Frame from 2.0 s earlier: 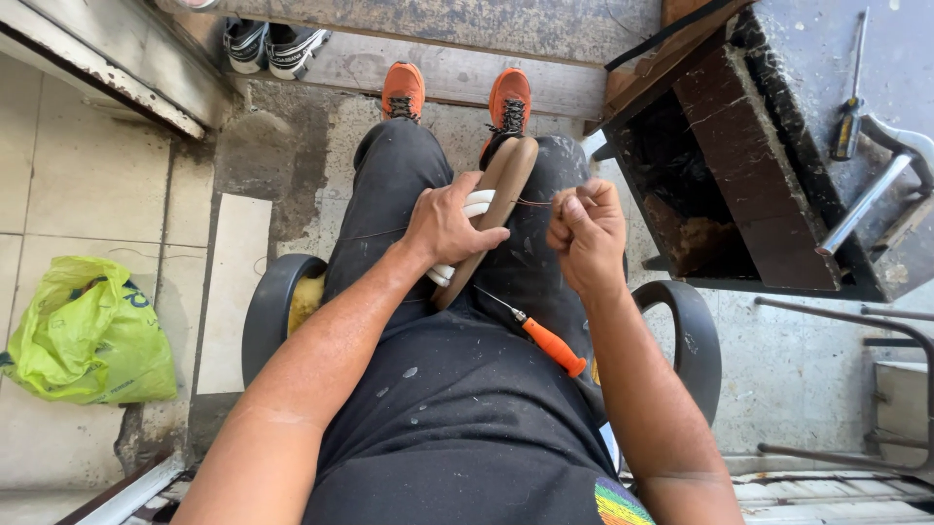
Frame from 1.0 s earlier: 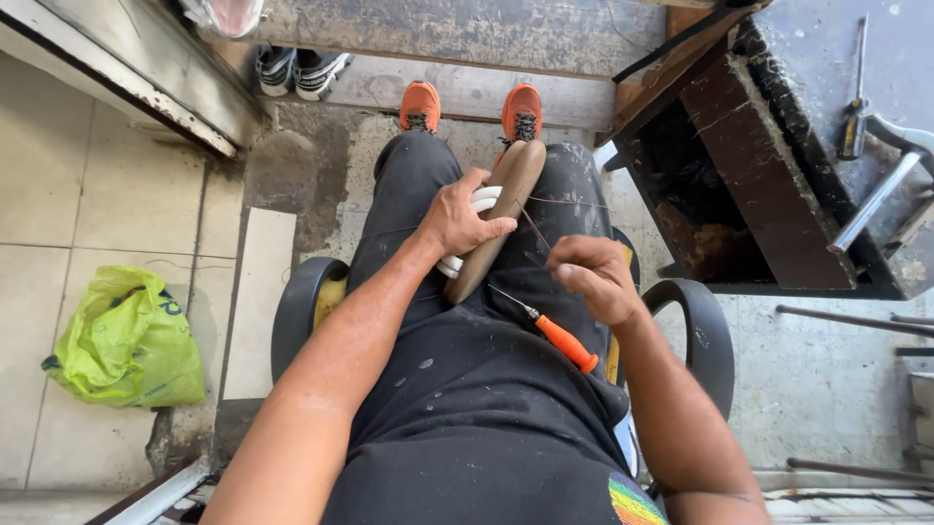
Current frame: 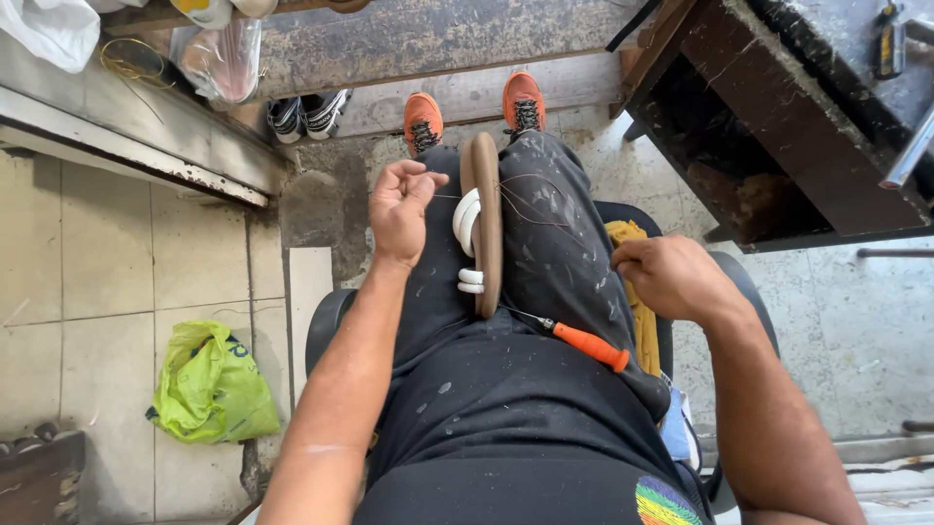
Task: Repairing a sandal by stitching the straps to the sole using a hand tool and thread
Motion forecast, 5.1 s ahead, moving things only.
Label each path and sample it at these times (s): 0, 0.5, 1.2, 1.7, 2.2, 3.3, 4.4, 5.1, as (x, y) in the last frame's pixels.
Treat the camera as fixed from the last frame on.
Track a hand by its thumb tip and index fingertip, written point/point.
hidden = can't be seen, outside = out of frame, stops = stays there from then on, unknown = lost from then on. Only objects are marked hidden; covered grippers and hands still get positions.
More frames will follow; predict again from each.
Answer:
brown sandal with white straps: (483, 226) (483, 226) (483, 226) (483, 226) (493, 223) (494, 229) (498, 231) (515, 230)
orange-handled stitching awl: (578, 340) (578, 340) (578, 340) (578, 340) (574, 333) (566, 237) (550, 256) (602, 275)
thin brown thread: (537, 204) (526, 198) (524, 217) (302, 293) (511, 276) hidden hidden hidden
left hand: (428, 179)/(422, 168) (325, 190)/(319, 190) (233, 256)/(225, 272) (260, 257)/(219, 244) (500, 207)/(475, 157) (485, 212)/(475, 178) (485, 212)/(478, 177) (508, 249)/(504, 188)
right hand: (624, 264)/(611, 266) (625, 227)/(619, 239) (589, 230)/(585, 234) (615, 203)/(631, 159) (579, 341)/(583, 329) (564, 256)/(570, 212) (550, 268)/(544, 248) (606, 283)/(589, 252)

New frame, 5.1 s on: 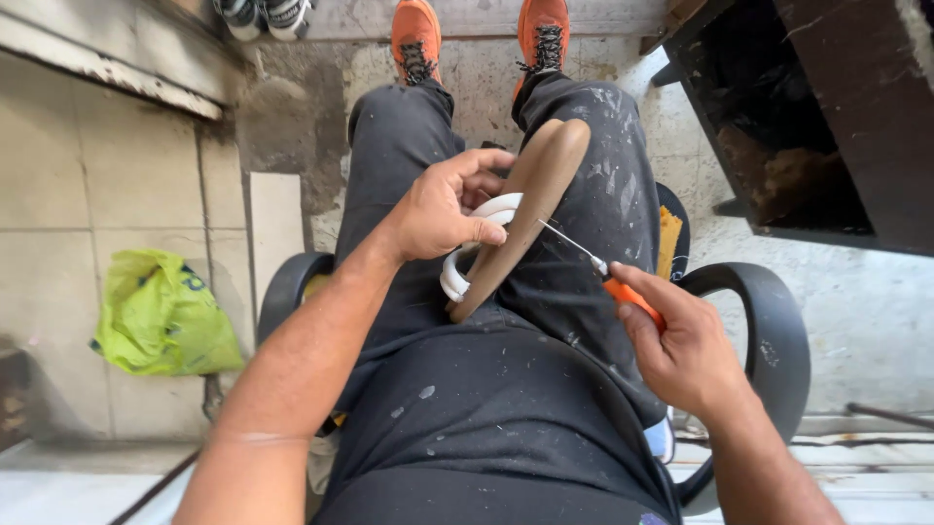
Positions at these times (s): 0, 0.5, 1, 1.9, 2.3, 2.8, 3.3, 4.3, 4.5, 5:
brown sandal with white straps: (521, 216) (517, 213) (505, 217) (502, 217) (500, 216) (500, 210) (500, 215) (526, 229) (521, 255) (477, 281)
orange-handled stitching awl: (620, 290) (623, 269) (601, 262) (589, 262) (585, 262) (566, 247) (561, 250) (576, 269) (567, 274) (540, 290)
thin brown thread: (503, 255) (503, 255) (503, 255) (503, 255) (503, 255) (503, 255) (503, 255) (503, 255) (503, 255) (474, 263)
left hand: (509, 238)/(513, 157) (500, 225)/(503, 161) (488, 213)/(510, 178) (479, 211)/(505, 175) (481, 210)/(505, 171) (485, 211)/(507, 167) (484, 213)/(505, 169) (505, 287)/(482, 188) (502, 323)/(469, 239) (425, 310)/(413, 263)
right hand: (624, 303)/(610, 261) (641, 293)/(623, 255) (626, 286)/(608, 252) (603, 280)/(595, 250) (595, 278)/(587, 244) (573, 268)/(563, 237) (569, 265)/(554, 235) (571, 278)/(577, 283) (581, 292)/(574, 272) (549, 302)/(543, 276)

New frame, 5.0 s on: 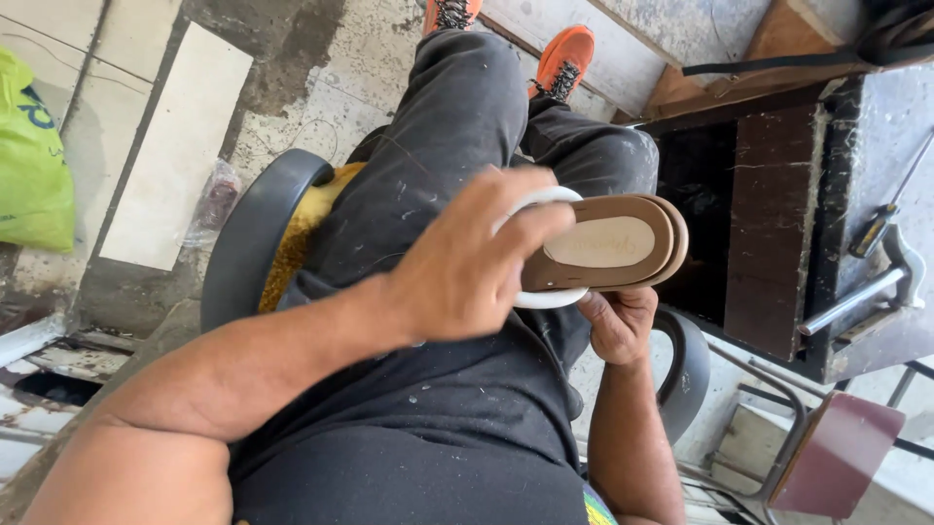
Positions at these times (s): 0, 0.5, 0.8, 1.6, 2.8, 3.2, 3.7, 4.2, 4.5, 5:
brown sandal with white straps: (566, 251) (558, 236) (565, 231) (555, 228) (544, 204) (544, 204) (547, 206) (547, 206) (544, 199) (514, 176)
orange-handled stitching awl: (617, 277) (613, 285) (616, 298) (623, 324) (593, 355) stops
thin brown thread: (522, 219) (505, 232) hidden hidden (574, 222) (574, 223) (590, 217) (603, 250) (573, 229) (535, 203)
left hand: (506, 259)/(559, 211) (442, 187)/(448, 210) (536, 299)/(550, 260) (555, 257)/(529, 208) (546, 233)/(552, 161) (548, 230)/(552, 161) (552, 231)/(553, 164) (551, 227)/(543, 179) (551, 222)/(531, 178) (514, 195)/(500, 156)
right hand: (582, 293)/(578, 270) (574, 280)/(574, 266) (575, 272)/(582, 277) (566, 242)/(578, 252) (578, 284)/(592, 266) (577, 251)/(600, 238) (617, 247)/(639, 231) (632, 331)/(639, 315) (631, 246)/(681, 193) (533, 211)/(576, 176)

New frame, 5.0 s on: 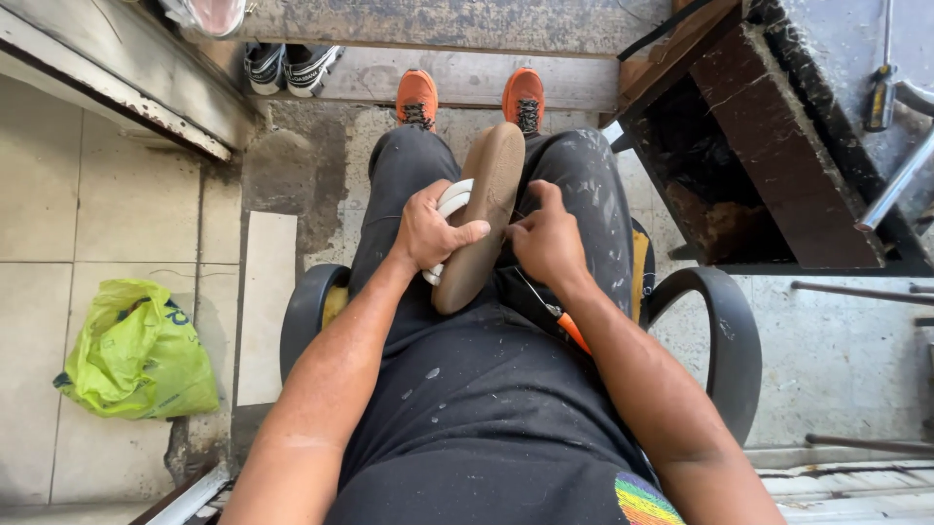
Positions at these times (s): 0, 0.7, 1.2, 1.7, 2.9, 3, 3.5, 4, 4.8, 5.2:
brown sandal with white straps: (479, 214) (493, 225) (493, 225) (489, 226) (512, 226) stops
orange-handled stitching awl: (568, 324) (568, 324) (568, 324) (568, 324) (583, 324) (584, 320) (584, 286) (579, 282) (582, 287) (590, 283)
thin brown thread: (511, 226) (545, 210) (531, 216) (271, 271) (564, 254) stops
left hand: (485, 228)/(464, 204) (446, 204)/(435, 179) (345, 188)/(332, 171) (173, 260)/(158, 250) (511, 227)/(508, 191) (507, 225)/(503, 194) (502, 223)/(497, 195) (501, 223)/(498, 196) (513, 233)/(507, 200) (507, 225)/(503, 197)
right hand: (509, 234)/(533, 190) (629, 246)/(643, 224) (553, 220)/(566, 200) (480, 227)/(526, 224) (580, 343)/(590, 323) (581, 343)/(589, 326) (567, 305)/(567, 282) (564, 299)/(565, 279) (564, 310)/(567, 277) (578, 296)/(572, 270)

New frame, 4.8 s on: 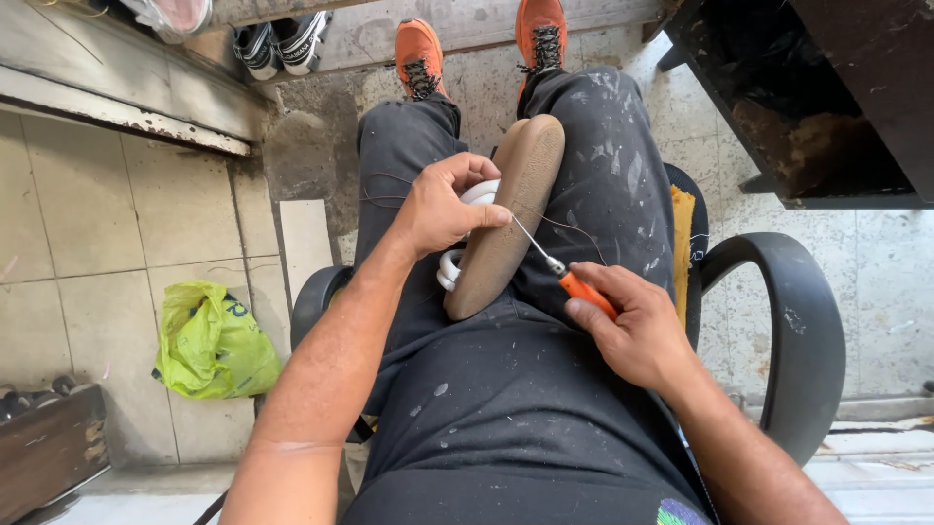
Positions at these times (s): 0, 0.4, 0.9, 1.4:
right hand: (569, 306)/(572, 265) (582, 291)/(576, 259) (575, 287)/(566, 258) (572, 293)/(564, 265)

